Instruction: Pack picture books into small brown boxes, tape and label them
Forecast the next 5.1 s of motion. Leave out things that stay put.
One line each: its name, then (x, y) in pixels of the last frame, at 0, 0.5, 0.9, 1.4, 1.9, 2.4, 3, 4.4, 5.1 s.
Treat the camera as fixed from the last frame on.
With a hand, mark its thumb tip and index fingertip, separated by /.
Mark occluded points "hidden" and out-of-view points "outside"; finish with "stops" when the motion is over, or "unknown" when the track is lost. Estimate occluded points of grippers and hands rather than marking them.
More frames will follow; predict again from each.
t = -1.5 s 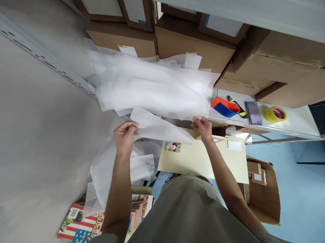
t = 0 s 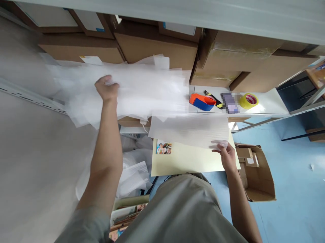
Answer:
long white foam sheet: (189, 130) (192, 144) (199, 152) (197, 155) (197, 155) (198, 156) (196, 156) (198, 153) (194, 155)
small colorful picture book: (164, 146) (164, 146) (164, 146) (164, 146) (164, 146) (164, 146) (164, 146) (205, 155) (205, 153)
left hand: (120, 85)/(109, 77) (145, 111)/(142, 102) (190, 156)/(188, 149) (191, 161)/(188, 154) (197, 155)/(192, 146) (193, 159)/(190, 148) (187, 163)/(187, 149) (206, 161)/(201, 161) (201, 157)/(200, 157)
right hand: (217, 144)/(216, 143) (220, 154)/(219, 155) (220, 157)/(221, 160) (223, 159)/(224, 160) (205, 158)/(205, 150) (193, 158)/(192, 148) (191, 156)/(192, 146) (211, 153)/(209, 153) (218, 154)/(219, 153)

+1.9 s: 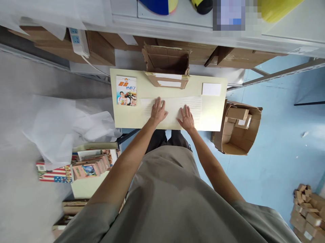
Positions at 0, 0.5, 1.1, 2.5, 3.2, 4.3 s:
small colorful picture book: (126, 90) (126, 90) (126, 90) (174, 114) (181, 111) (180, 110)
left hand: (169, 113)/(165, 100) (163, 116)/(161, 102) (156, 120)/(157, 104) (172, 121)/(169, 121) (174, 115)/(173, 115) (180, 115)/(172, 110)
right hand: (178, 117)/(181, 108) (163, 115)/(164, 103) (161, 113)/(164, 101) (179, 113)/(180, 112) (197, 114)/(199, 113) (189, 109)/(188, 108)

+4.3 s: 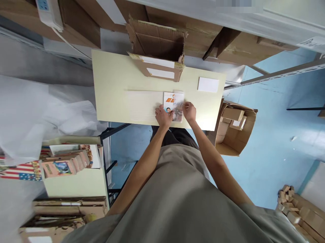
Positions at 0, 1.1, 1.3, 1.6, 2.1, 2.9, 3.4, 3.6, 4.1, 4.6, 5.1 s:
long white foam sheet: (157, 106) (150, 104) (146, 103) (147, 105) (148, 103) (146, 105) (136, 105) (129, 102) (117, 91) (103, 41) (162, 55)
small colorful picture book: (173, 106) (165, 107) (159, 106) (153, 106) (153, 103) (148, 106) (135, 105) (127, 102) (115, 90) (101, 40) (161, 54)
small brown cardboard box: (157, 52) (157, 52) (157, 52) (157, 52) (157, 52) (157, 52) (157, 52) (157, 52) (155, 53) (163, 63) (163, 82)
left hand: (173, 112)/(164, 106) (167, 118)/(167, 113) (158, 116)/(158, 117) (148, 116)/(146, 116) (141, 113)/(140, 109) (133, 104)/(130, 102) (136, 105)/(136, 105) (126, 97)/(134, 102) (109, 93)/(117, 93) (86, 51)/(96, 50) (140, 61)/(151, 55)
right hand: (182, 105)/(181, 104) (169, 97)/(167, 97) (161, 95)/(159, 92) (151, 93)/(149, 88) (158, 98)/(159, 91) (156, 106)/(159, 108) (135, 101)/(139, 105) (126, 102)/(128, 106) (158, 74)/(157, 64) (175, 75)/(172, 72) (175, 97)/(173, 96)

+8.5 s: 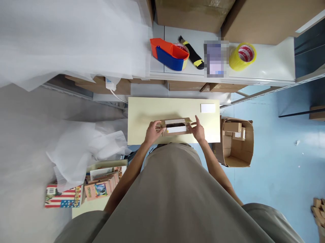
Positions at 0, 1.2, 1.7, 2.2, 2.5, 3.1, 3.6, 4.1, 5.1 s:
orange and blue tape dispenser: (170, 55) (170, 55) (170, 55) (170, 55) (170, 55) (168, 53) (163, 85) (166, 120) (168, 139)
left hand: (164, 128)/(161, 122) (163, 126)/(164, 125) (163, 126)/(163, 124) (163, 125)/(163, 124) (164, 111)/(166, 109) (173, 75)/(177, 72) (161, 107)/(160, 104) (163, 133)/(163, 131) (147, 127)/(150, 129)
right hand: (190, 125)/(190, 118) (190, 127)/(190, 127) (190, 127)/(190, 127) (190, 126)/(190, 127) (192, 114)/(191, 114) (167, 62)/(169, 51) (162, 96)/(170, 93) (162, 129)/(168, 125) (166, 143)/(179, 143)

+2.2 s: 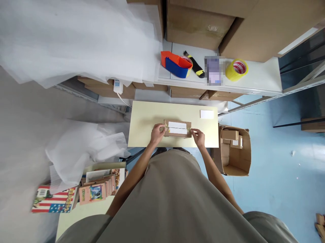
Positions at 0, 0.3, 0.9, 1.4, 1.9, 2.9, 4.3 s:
orange and blue tape dispenser: (177, 65) (177, 65) (175, 64) (170, 89) (172, 120) (172, 138) (165, 128)
left hand: (165, 128)/(165, 126) (167, 113)/(170, 111) (180, 80)/(183, 78) (167, 108)/(166, 105) (167, 131)/(166, 130) (151, 127)/(154, 130) (171, 133)/(171, 124)
right hand: (191, 129)/(191, 131) (193, 117)/(192, 117) (173, 71)/(175, 62) (169, 98)/(174, 96) (166, 127)/(171, 125) (169, 140)/(182, 141) (158, 130)/(172, 132)

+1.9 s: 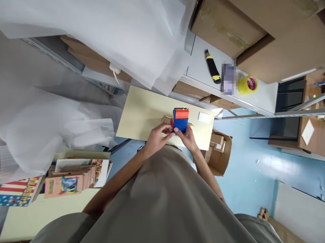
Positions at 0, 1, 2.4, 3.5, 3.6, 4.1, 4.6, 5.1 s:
small brown cardboard box: (169, 124) (169, 124) (168, 128) (176, 130) (176, 130) (176, 132) stops
orange and blue tape dispenser: (180, 120) (178, 139) (171, 128) (186, 131) (186, 131) (205, 137) (202, 136) (200, 132)
left hand: (176, 132)/(173, 130) (155, 122)/(155, 125) (170, 131)/(171, 122) (170, 125)/(167, 126) (169, 124)/(166, 125) (166, 126)/(164, 128) stops
right hand: (175, 127)/(177, 125) (175, 142)/(186, 145) (163, 129)/(178, 134) (182, 135)/(188, 131) (183, 134)/(188, 131) (202, 140)/(209, 141) (201, 138)/(205, 137) (197, 134)/(200, 135)

